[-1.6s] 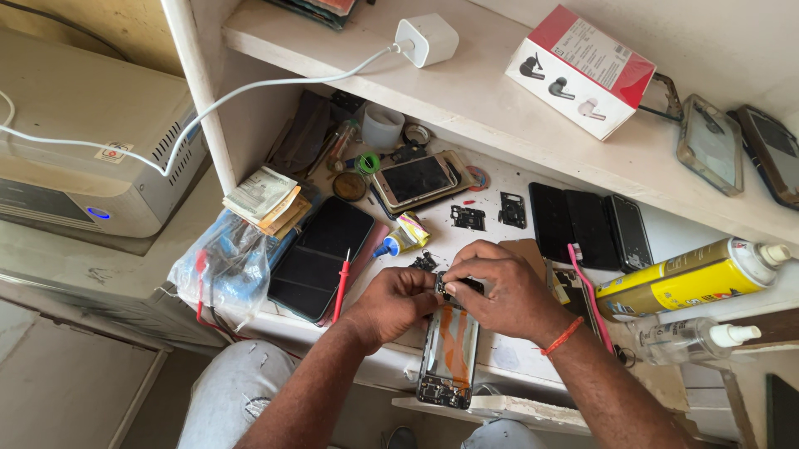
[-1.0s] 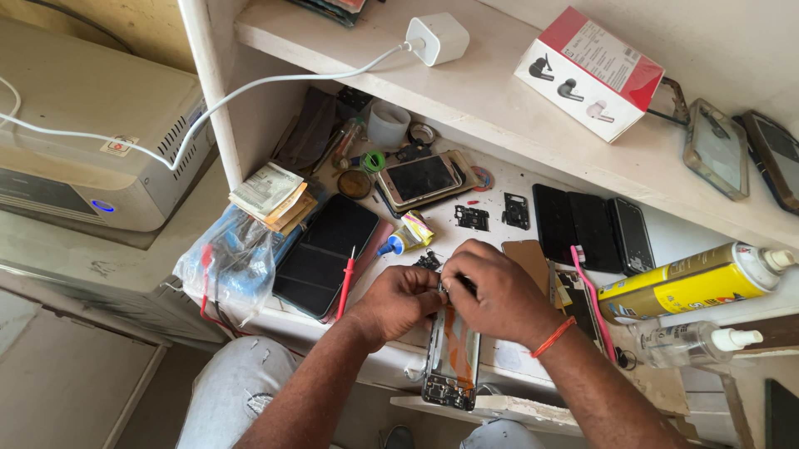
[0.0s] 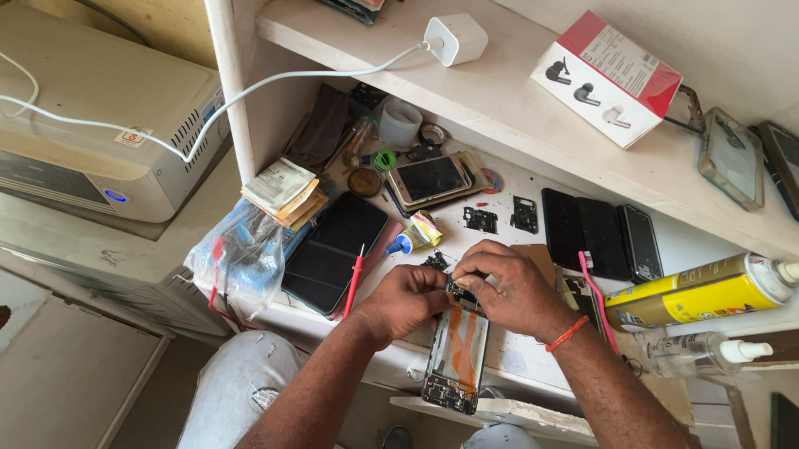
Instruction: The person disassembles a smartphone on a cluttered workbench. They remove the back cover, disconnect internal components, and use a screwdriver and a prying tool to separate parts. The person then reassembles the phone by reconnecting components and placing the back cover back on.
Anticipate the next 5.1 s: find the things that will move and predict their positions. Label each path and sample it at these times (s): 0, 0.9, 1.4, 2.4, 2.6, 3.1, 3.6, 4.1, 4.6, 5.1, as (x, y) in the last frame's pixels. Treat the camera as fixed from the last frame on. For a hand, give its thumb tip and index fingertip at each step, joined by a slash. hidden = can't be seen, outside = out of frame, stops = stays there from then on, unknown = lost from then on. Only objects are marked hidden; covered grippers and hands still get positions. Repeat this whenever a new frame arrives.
opened smartphone chassis: (457, 348) (458, 349) (456, 348) (456, 350) (456, 349) (456, 346) (456, 347) (459, 348) (455, 341) (441, 338)
left hand: (454, 301)/(453, 304) (453, 300)/(455, 301) (452, 300)/(454, 305) (450, 303)/(453, 303) (449, 303)/(452, 304) (451, 299)/(452, 304) (452, 299)/(456, 300) (452, 299)/(455, 300) (450, 298)/(444, 305) (443, 286)/(444, 296)
right hand: (461, 283)/(459, 276) (460, 279)/(456, 274) (460, 276)/(456, 272) (460, 286)/(456, 280) (459, 285)/(455, 277) (464, 277)/(463, 276) (461, 279)/(461, 278) (465, 280)/(462, 278) (556, 263)/(554, 254) (518, 321)/(526, 323)

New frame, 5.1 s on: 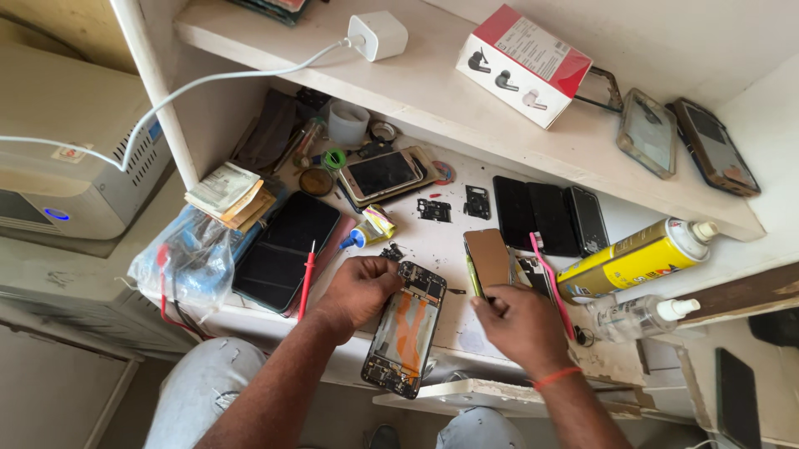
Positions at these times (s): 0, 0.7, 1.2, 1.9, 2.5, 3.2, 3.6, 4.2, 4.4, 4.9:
green precision screwdriver: (474, 278) (518, 283) (510, 264) (466, 262) (459, 262) (447, 253) stops
right hand: (478, 307)/(487, 308) (522, 279)/(523, 273) (492, 269)/(548, 233) (443, 263)/(497, 233) (438, 264)/(485, 232) (422, 262)/(457, 220) (420, 259)/(444, 226) (420, 258)/(435, 226) (420, 253)/(433, 229) (426, 259)/(446, 238)

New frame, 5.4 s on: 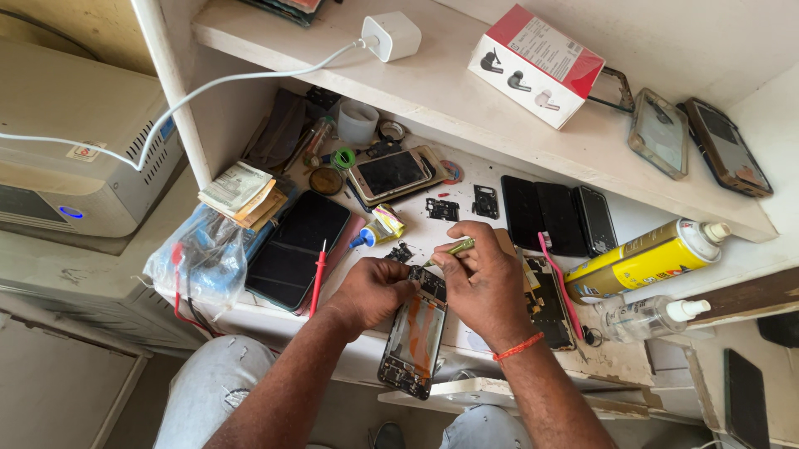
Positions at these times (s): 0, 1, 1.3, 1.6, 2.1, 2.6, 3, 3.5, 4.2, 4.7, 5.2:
opened smartphone chassis: (415, 333) (418, 323) (421, 318) (423, 309) (432, 303) (432, 312) (433, 303) (440, 298) (474, 270) (428, 280) (428, 285)
green precision screwdriver: (452, 251) (479, 265) (485, 269) (455, 280) stops
left hand: (416, 287)/(420, 293) (412, 279)/(410, 284) (410, 279)/(405, 282) (405, 275)/(406, 273) (410, 273)/(410, 271) (417, 280)/(412, 283) (415, 272)/(413, 274) (421, 292)/(420, 271) (411, 281)/(411, 269) (405, 266)/(410, 272) (408, 272)/(411, 270)
right hand: (438, 255)/(450, 230) (494, 298)/(487, 282) (484, 295)/(479, 286) (448, 306)/(445, 302) (453, 306)/(449, 298) (443, 279)/(443, 285) (450, 300)/(446, 296) (454, 308)/(455, 299) (474, 288)/(482, 281) (429, 307)/(430, 308) (477, 299)/(476, 280)

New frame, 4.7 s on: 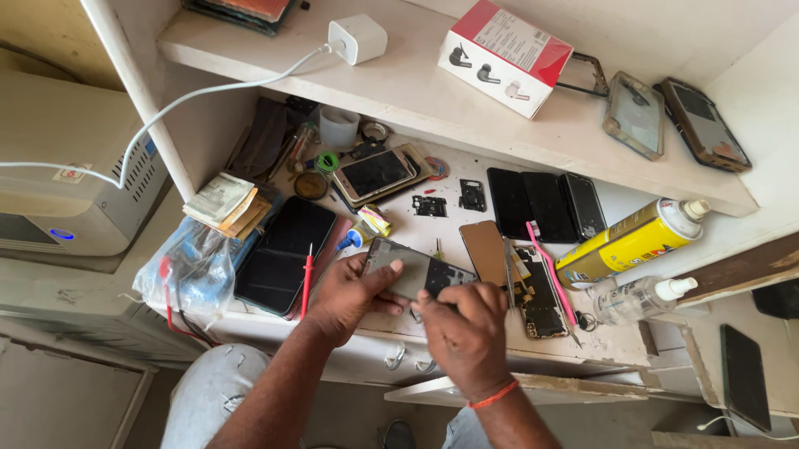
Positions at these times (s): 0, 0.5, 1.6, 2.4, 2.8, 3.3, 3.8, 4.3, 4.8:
opened smartphone chassis: (418, 276) (420, 281) (377, 273) (392, 283) stops
metal tweezers: (509, 271) (509, 271) (515, 271) (504, 314) (500, 322) (481, 369) (472, 370) (467, 372) (463, 372)
left hand: (395, 263)/(401, 269) (399, 269)/(402, 267) (336, 235)/(371, 232) (385, 252)/(391, 251) (395, 273)/(391, 248) (395, 273)/(388, 241) (394, 272)/(384, 238) (394, 275)/(380, 241) (393, 274)/(376, 240)
right hand: (420, 303)/(421, 303) (471, 292)/(469, 272) (492, 289)/(513, 302) (464, 312)/(459, 309) (459, 323)/(479, 305) (444, 346)/(452, 340) (438, 339)/(445, 340) stops

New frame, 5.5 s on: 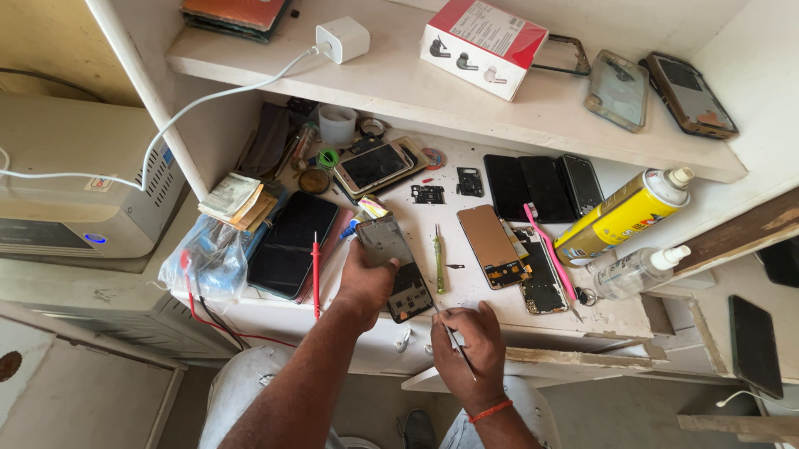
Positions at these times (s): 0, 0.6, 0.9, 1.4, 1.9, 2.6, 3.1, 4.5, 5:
opened smartphone chassis: (395, 268) (394, 268) (394, 268) (396, 270) (405, 279) (416, 286) stops
metal tweezers: (456, 343) (453, 351) (455, 353) (459, 350) (472, 353) (463, 313) (476, 305) (482, 386) (478, 388)
left hand: (397, 261)/(380, 238) (396, 262)/(379, 239) (396, 261)/(378, 238) (400, 262)/(382, 238) (409, 276)/(390, 241) (430, 294)/(411, 251) (424, 307)/(422, 268) (421, 360)/(433, 275) (423, 358)/(430, 277)
right hand: (436, 321)/(442, 322) (435, 328)/(441, 327) (437, 330)/(441, 326) (441, 329)/(446, 325) (450, 325)/(455, 316) (450, 291)/(449, 283) (461, 283)/(462, 273) (461, 349)/(465, 348) (457, 345)/(461, 344)

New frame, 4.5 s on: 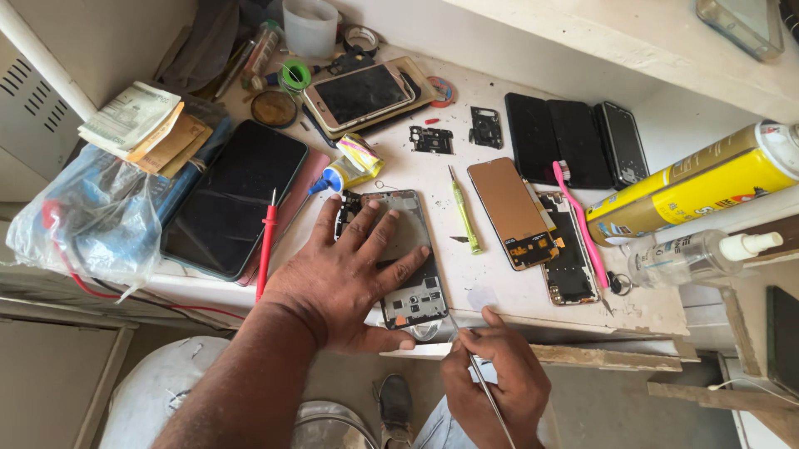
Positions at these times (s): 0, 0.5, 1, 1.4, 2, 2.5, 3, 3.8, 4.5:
metal tweezers: (486, 387) (482, 391) (476, 361) (471, 335) (472, 322) (464, 310) (457, 295) (445, 236) (482, 207)
left hand: (410, 351)/(431, 243) (413, 348)/(427, 245) (414, 342)/(424, 246) (416, 336)/(422, 243) (419, 330)/(417, 240) (417, 329)/(415, 243) (417, 329)/(415, 241) (417, 327)/(414, 236) (414, 329)/(419, 243)
right hand: (460, 338)/(467, 339) (457, 334)/(464, 335) (450, 313)/(460, 309) (447, 296)/(453, 289) (444, 283)/(452, 282) (438, 271)/(446, 267) (434, 262)/(441, 261) (419, 210)/(426, 206) (439, 191)/(440, 189)

